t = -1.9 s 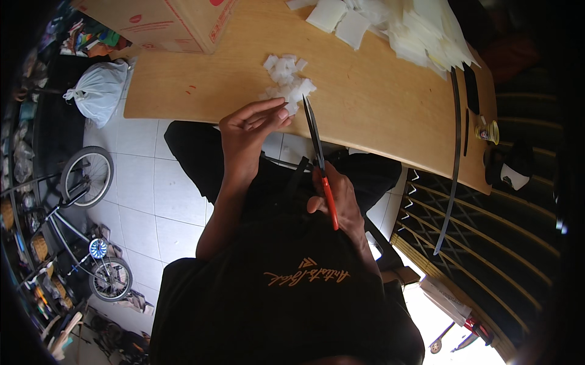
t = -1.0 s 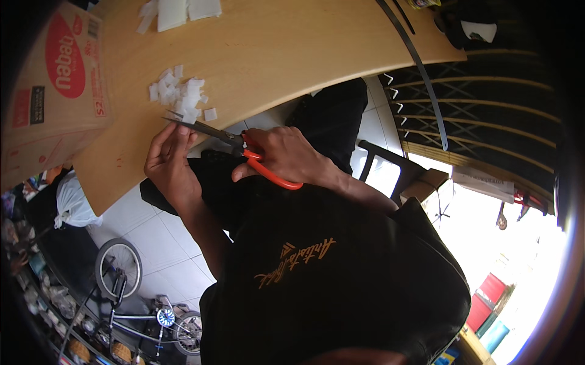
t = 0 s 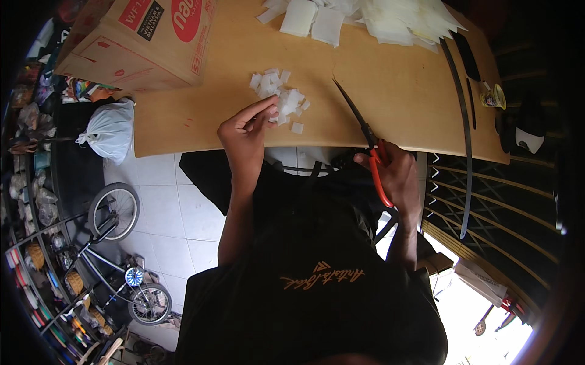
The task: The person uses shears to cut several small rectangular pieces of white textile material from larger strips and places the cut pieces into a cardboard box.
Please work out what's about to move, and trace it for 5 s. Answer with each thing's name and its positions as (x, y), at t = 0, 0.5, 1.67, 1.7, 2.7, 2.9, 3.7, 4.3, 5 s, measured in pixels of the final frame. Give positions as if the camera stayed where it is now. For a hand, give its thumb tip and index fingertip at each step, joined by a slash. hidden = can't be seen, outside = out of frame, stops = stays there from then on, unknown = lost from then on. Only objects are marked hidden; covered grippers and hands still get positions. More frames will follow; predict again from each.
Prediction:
orange-handled shears: (371, 140) (392, 113) (389, 99) (390, 99) (390, 97) (392, 98) (390, 97) (390, 97) (385, 94)
bunch of small white fabric cuttings: (279, 93) (298, 95) (234, 52) (229, 49) hidden hidden hidden hidden hidden
small white fabric scrap: hidden hidden (272, 115) (272, 115) (272, 115) (272, 115) (291, 94) (305, 86) (224, 44)
left hand: (275, 108)/(271, 98) (318, 119)/(304, 77) (241, 45)/(244, 42) (235, 42)/(239, 36) outside (214, 38)/(226, 17) (291, 93)/(295, 85) (299, 85)/(305, 78) (263, 119)/(273, 106)
right hand: (358, 159)/(381, 156) (385, 131)/(405, 128) (396, 118)/(406, 98) (397, 118)/(406, 97) (400, 118)/(409, 95) (399, 118)/(409, 99) (397, 118)/(408, 99) (397, 117)/(408, 97) (394, 117)/(405, 101)

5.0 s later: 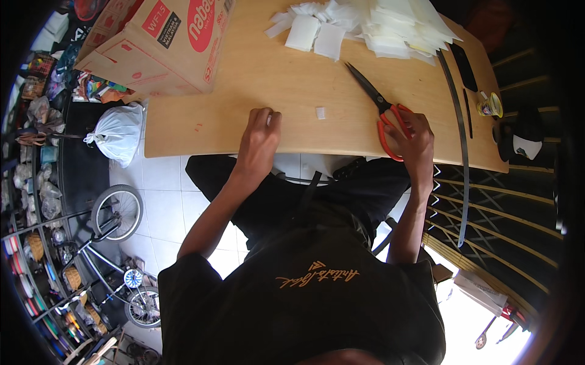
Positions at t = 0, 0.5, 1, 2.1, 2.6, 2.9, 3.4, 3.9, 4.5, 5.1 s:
small white fabric scrap: (235, 57) (136, 22) hidden hidden hidden hidden hidden hidden hidden hidden
left hand: (268, 128)/(277, 115) (134, 28)/(136, 16) (137, 3)/outside (70, 77)/(47, 56) unknown
right hand: (391, 128)/(401, 112) (320, 126)/(320, 112) (326, 112)/(325, 110) outside (411, 95)/(408, 96) (422, 121)/(417, 124) (399, 121)/(404, 117) stops

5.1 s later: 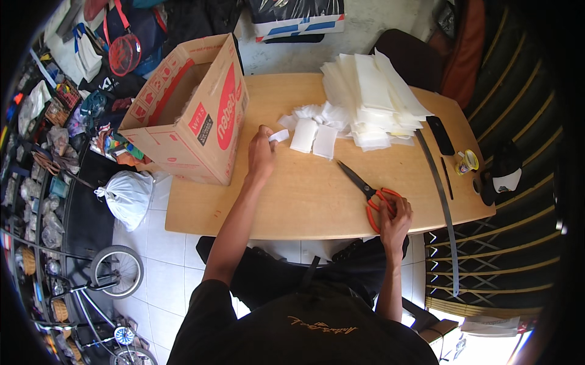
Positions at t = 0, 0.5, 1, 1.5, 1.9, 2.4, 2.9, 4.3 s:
cardboard box with red print: (189, 109) (189, 109) (189, 109) (189, 109) (189, 109) (186, 115) (192, 117) (204, 316)
short white fabric strip: (279, 136) (277, 187) (279, 196) (281, 199) (282, 205) (282, 218) (275, 229) outside
left hand: (275, 141)/(271, 135) (274, 191)/(274, 191) (277, 201)/(277, 200) (280, 203)/(280, 203) (282, 210)/(282, 210) (282, 222)/(283, 220) (277, 233)/(277, 229) outside
right hand: (385, 203)/(389, 199) (385, 204)/(389, 199) (377, 211)/(389, 196) (379, 209)/(388, 194) (273, 174)/(272, 140) (181, 147)/(175, 121) (178, 140)/(173, 128) (299, 317)/(292, 315)

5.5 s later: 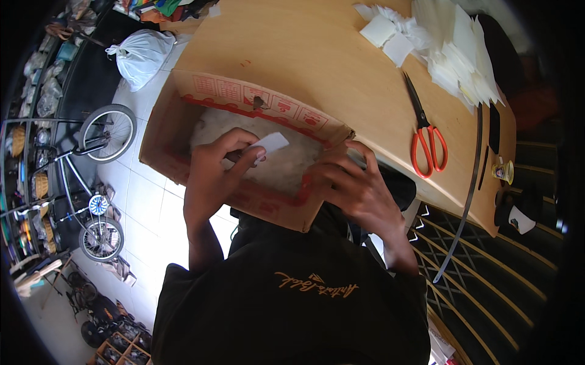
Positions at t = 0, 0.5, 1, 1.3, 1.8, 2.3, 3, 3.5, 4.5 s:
orange-handled shears: (422, 121) (423, 124) (428, 127) (461, 168) (372, 202) (347, 199) (338, 206) (338, 202) (334, 205)
short white fabric strip: (269, 144) (281, 141) (239, 133) (263, 142) (274, 137) (281, 146) (272, 176) (267, 184) (271, 177)
left hand: (261, 151)/(258, 146) (270, 144)/(270, 140) (232, 141)/(232, 135) (253, 148)/(252, 144) (266, 142)/(265, 140) (270, 145)/(271, 147) (263, 178)/(263, 177) (261, 182)/(260, 182) (265, 176)/(265, 175)
right hand: (332, 196)/(321, 189) (433, 153)/(441, 150) (427, 151)/(431, 147) (448, 197)/(435, 161) (371, 261)/(363, 209) (336, 256)/(350, 207) (342, 244)/(346, 211) (340, 243)/(351, 212) (334, 256)/(336, 202)

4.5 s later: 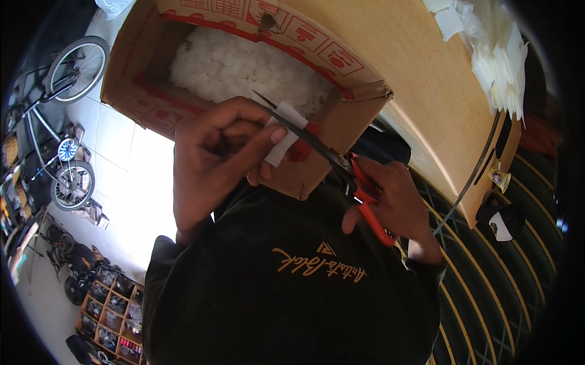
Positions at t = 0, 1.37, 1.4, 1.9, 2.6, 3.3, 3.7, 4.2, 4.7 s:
left hand: (277, 129)/(277, 127) (277, 132)/(273, 120) (278, 134)/(274, 122) (275, 130)/(269, 123) (266, 128)/(265, 108) (274, 125)/(273, 115) (270, 124)/(269, 109) (271, 127)/(273, 116) (274, 126)/(272, 107)
right hand: (339, 232)/(350, 168) (339, 255)/(349, 160) (339, 254)/(349, 160) (341, 223)/(355, 167) (346, 253)/(356, 158) (349, 233)/(359, 163) (345, 257)/(353, 161) (335, 227)/(351, 167) (342, 245)/(353, 162)

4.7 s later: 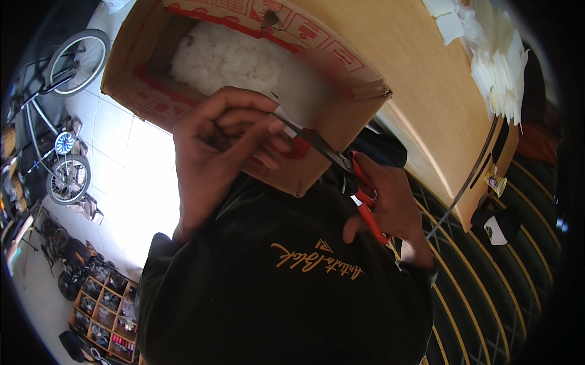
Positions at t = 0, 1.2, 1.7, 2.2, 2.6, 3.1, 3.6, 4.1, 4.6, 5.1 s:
orange-handled shears: (347, 172) (339, 163) (340, 163) (354, 172) (380, 172) (396, 178) (408, 169) (403, 165) (399, 158) (399, 159)
short white fabric strip: (288, 123) (273, 123) (284, 122) hidden hidden hidden hidden hidden hidden hidden
thick stack of white fabric rectangles: (438, 4) (438, 4) (438, 4) (438, 4) (438, 4) (438, 4) outside (442, 50) (440, 55) (464, 59)
thin stack of white fabric rectangles: (450, 27) (450, 27) (450, 27) (450, 27) (450, 27) (450, 27) (448, 42) (485, 72) (457, 104) (457, 104)
left hand: (274, 122)/(272, 104) (267, 121)/(264, 99) (263, 122)/(243, 103) (243, 116)/(250, 102) (242, 56)/(256, 39) (430, 28)/(441, 23) (419, 40)/(424, 42) (436, 49)/(449, 40) (404, 62)/(419, 58) (414, 55)/(444, 53)
right hand: (338, 243)/(351, 161) (330, 239)/(345, 148) (334, 218)/(347, 163) (344, 238)/(353, 180) (398, 243)/(358, 183) (398, 226)/(367, 184) (410, 203)/(376, 177) (410, 193)/(369, 172) (406, 175)/(368, 166) (403, 171)/(369, 171)

